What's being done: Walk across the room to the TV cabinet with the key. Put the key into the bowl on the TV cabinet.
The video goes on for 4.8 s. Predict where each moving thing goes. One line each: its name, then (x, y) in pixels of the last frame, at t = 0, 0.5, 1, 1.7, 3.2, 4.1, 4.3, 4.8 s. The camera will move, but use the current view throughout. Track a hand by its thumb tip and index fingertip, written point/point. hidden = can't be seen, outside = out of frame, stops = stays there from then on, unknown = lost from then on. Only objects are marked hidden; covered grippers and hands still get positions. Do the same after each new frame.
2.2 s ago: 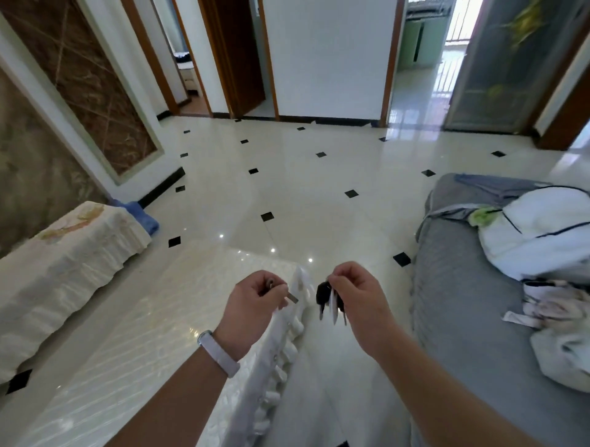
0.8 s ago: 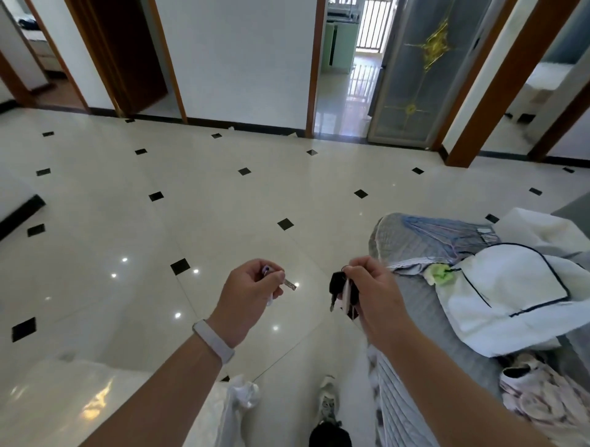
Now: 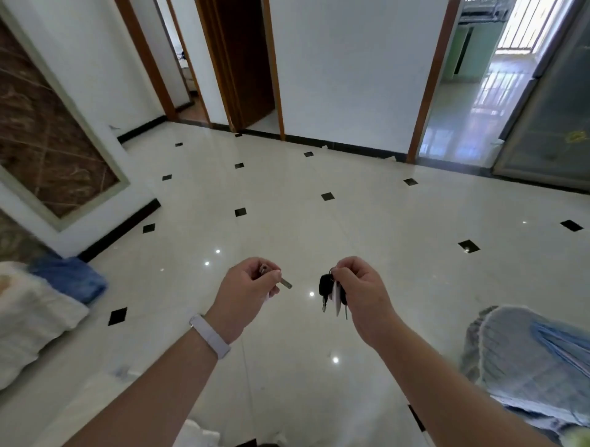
small silver key: (276, 277) (228, 219) (162, 183) (116, 166) outside outside outside outside
bunch of black keys with white fob: (332, 289) (267, 218) (196, 177) (143, 157) outside outside outside outside
left hand: (275, 274)/(278, 275) (228, 217)/(230, 218) (161, 181)/(164, 182) (116, 165)/(118, 165) outside outside outside outside
right hand: (336, 274)/(335, 276) (270, 208)/(267, 208) (197, 168)/(194, 169) (140, 151)/(140, 152) outside outside outside outside

